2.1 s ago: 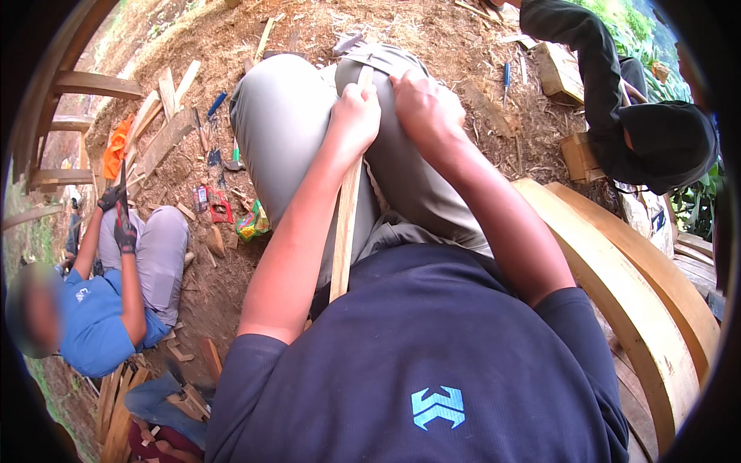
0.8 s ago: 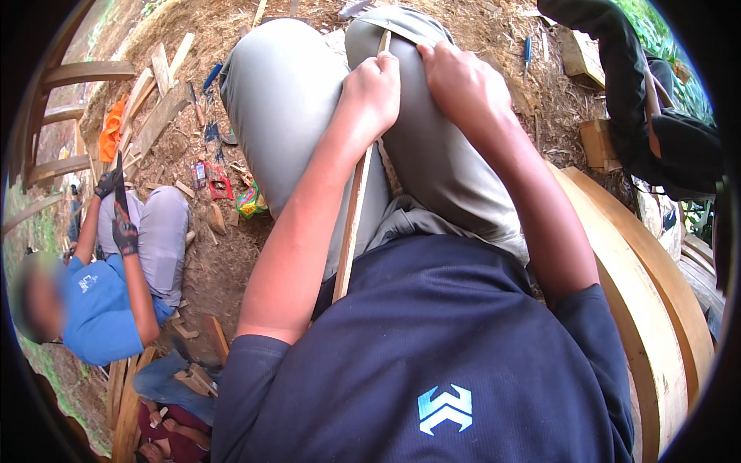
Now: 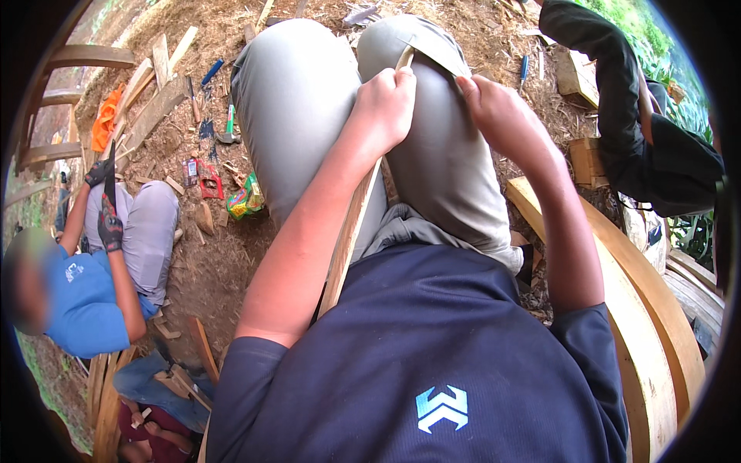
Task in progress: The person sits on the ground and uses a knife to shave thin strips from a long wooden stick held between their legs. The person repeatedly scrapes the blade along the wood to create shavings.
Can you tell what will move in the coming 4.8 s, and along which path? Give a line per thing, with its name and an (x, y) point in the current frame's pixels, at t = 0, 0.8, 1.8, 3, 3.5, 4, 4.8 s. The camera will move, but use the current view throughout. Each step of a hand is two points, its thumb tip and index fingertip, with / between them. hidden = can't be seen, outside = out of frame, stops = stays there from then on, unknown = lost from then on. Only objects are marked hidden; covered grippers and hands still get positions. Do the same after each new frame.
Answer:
long pointed wooden stick: (366, 188) (359, 187) (366, 188) (370, 185) (372, 167) (377, 153) (372, 160)
knife with curved blade: (445, 65) (400, 35) (425, 56) (443, 12) outside (461, 5) (460, 55)
left hand: (404, 67)/(400, 91) (402, 71)/(393, 93) (398, 68)/(391, 90) (413, 70)/(408, 99) (420, 61)/(416, 92) (428, 57)/(419, 86) (423, 61)/(409, 96)
right hand: (461, 84)/(470, 93) (415, 51)/(432, 62) (442, 73)/(456, 92) (424, 31)/(455, 42) (418, 26)/(457, 25) (437, 21)/(463, 26) (477, 61)/(487, 94)

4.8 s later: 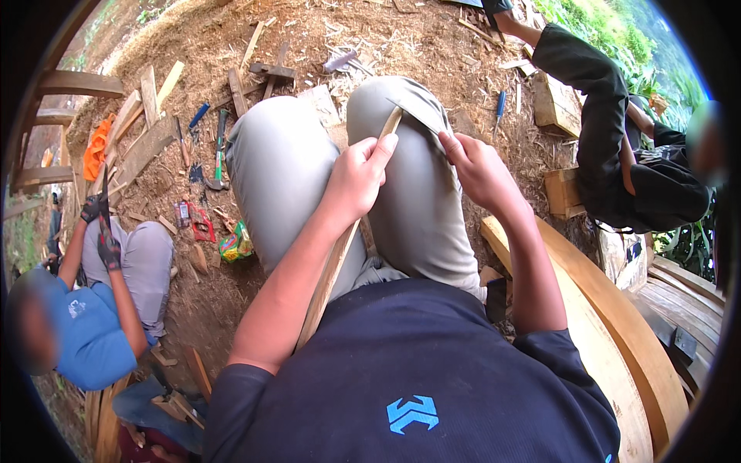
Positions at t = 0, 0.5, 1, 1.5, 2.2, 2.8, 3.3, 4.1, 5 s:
knife with curved blade: (430, 124) (429, 127) (408, 119) (391, 112) (420, 129) (399, 120) (399, 106) (407, 121) (415, 127)
left hand: (393, 137)/(380, 170) (393, 137)/(381, 168) (383, 133)/(375, 158) (375, 133)/(366, 152) (386, 140)/(374, 164) (379, 140)/(367, 158) (384, 143)/(373, 160) (383, 140)/(372, 159) (386, 141)/(375, 170)
right hand: (445, 132)/(455, 160) (446, 141)/(461, 166) (422, 131)/(439, 154) (404, 126)/(422, 148) (436, 145)/(447, 164) (414, 134)/(429, 155) (413, 118)/(424, 134) (422, 138)/(438, 156) (433, 139)/(449, 163)

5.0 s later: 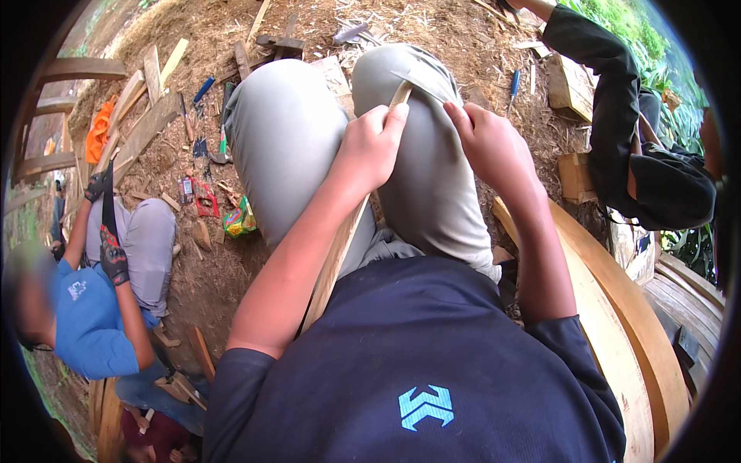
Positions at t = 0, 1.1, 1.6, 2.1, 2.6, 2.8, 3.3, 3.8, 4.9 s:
long pointed wooden stick: (357, 213) (352, 213) (356, 209) (354, 208) (354, 208) (354, 206) (353, 212) (342, 221) (347, 222)
knife with curved blade: (433, 93) (417, 84) (440, 85) (427, 67) (429, 80) (415, 68) (438, 89) (443, 113) (444, 102)
left hand: (403, 105)/(389, 136) (402, 107)/(384, 127) (405, 108)/(388, 140) (404, 108)/(388, 140) (404, 108)/(387, 139) (403, 107)/(387, 139) (405, 109)/(388, 143) (383, 113)/(368, 142) (385, 111)/(371, 138)
right hand: (452, 105)/(468, 133) (428, 94)/(443, 115) (460, 97)/(467, 120) (447, 78)/(459, 102) (448, 90)/(462, 115) (435, 79)/(449, 103) (460, 99)/(472, 128) (464, 134)/(480, 152) (463, 119)/(483, 137)

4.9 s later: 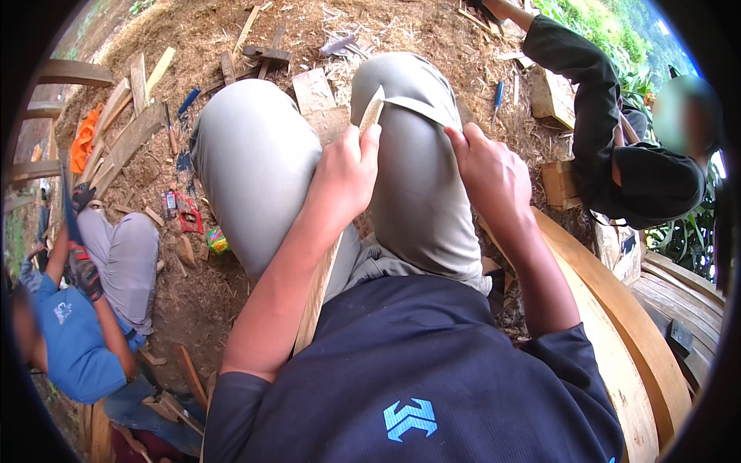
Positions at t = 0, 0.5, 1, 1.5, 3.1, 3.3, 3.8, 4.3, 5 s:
long pointed wooden stick: (336, 238) (335, 237) (335, 237) (336, 235) (342, 232) (345, 226) (347, 201) (342, 221) (355, 237)
knife with curved blade: (432, 115) (422, 101) (421, 101) (422, 106) (456, 112) (468, 67) (433, 18) (433, 40) (445, 105)
left hand: (374, 125)/(359, 152) (374, 126)/(360, 152) (373, 125)/(360, 150) (371, 126)/(360, 151) (386, 128)/(375, 159) (384, 129)/(371, 166) (366, 124)/(356, 179) (371, 123)/(361, 177) (402, 141)/(382, 159)
right hand: (452, 132)/(471, 149) (444, 119)/(463, 134) (438, 121)/(457, 137) (443, 123)/(461, 142) (451, 119)/(470, 142) (449, 82)/(456, 98) (402, 33)/(422, 54) (416, 65)/(439, 70) (459, 117)/(467, 145)

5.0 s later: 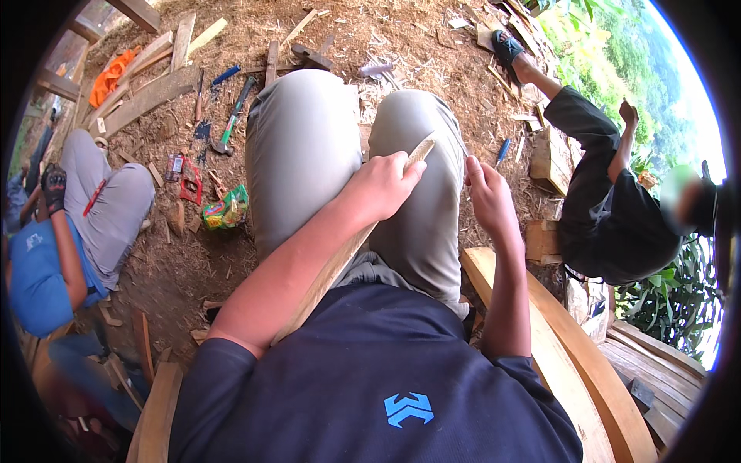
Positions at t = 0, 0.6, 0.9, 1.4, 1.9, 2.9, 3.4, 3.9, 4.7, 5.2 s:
knife with curved blade: (462, 145) (481, 92) (476, 97) (486, 75) (478, 98) (481, 113) (480, 116) (447, 156) (433, 129) (443, 165)
left hand: (421, 164)/(398, 177) (419, 155)/(399, 171) (416, 153)/(395, 167) stops
right hand: (472, 157)/(471, 183) (444, 109)/(471, 122) (441, 127)/(474, 126) (449, 97)/(486, 105) (446, 118)/(478, 127) (495, 129)/(502, 147) (491, 131)/(498, 152) (461, 170)/(468, 195) (446, 145)/(451, 166) (457, 182)/(461, 202)

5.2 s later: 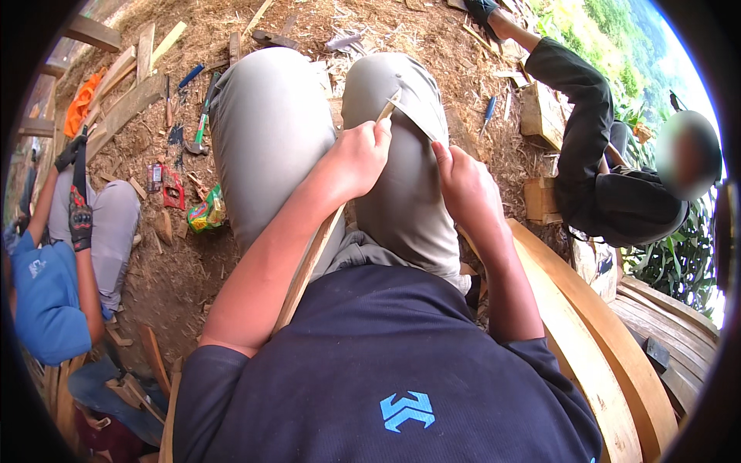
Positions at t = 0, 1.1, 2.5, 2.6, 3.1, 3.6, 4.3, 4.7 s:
knife with curved blade: (423, 128) (406, 93) (416, 118) (409, 115) (415, 109) (415, 125) (407, 103) (422, 120)
right hand: (440, 145)/(448, 167) (418, 110)/(429, 129) (425, 144)/(447, 154) (423, 138)/(439, 159) (428, 127)/(436, 150) (428, 143)/(442, 166) (422, 121)/(430, 147) (441, 134)/(450, 161)

